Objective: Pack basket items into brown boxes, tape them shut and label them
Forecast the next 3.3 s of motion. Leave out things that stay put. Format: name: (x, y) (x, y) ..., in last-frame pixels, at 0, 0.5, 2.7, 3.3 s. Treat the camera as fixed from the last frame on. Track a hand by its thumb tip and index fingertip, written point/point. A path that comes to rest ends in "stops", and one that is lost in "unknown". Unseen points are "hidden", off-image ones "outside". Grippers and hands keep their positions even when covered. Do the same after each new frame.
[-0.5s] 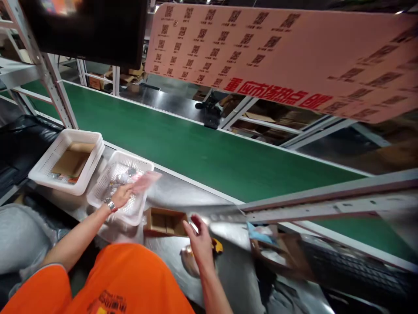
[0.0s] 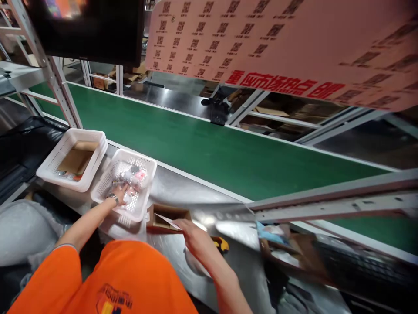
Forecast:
clear bag with pink and dark items: (137, 174) (137, 174) hidden (186, 219)
right hand: (184, 232)/(170, 225) (162, 226)/(162, 219) (166, 226)/(165, 212) (184, 222)/(187, 213)

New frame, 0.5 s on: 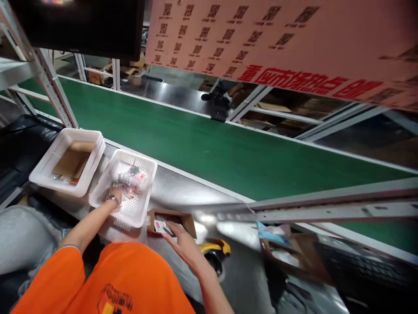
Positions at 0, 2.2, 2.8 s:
clear bag with pink and dark items: (136, 176) hidden (189, 231)
right hand: (163, 232)/(162, 223) (167, 230)/(165, 216) (185, 226)/(188, 216)

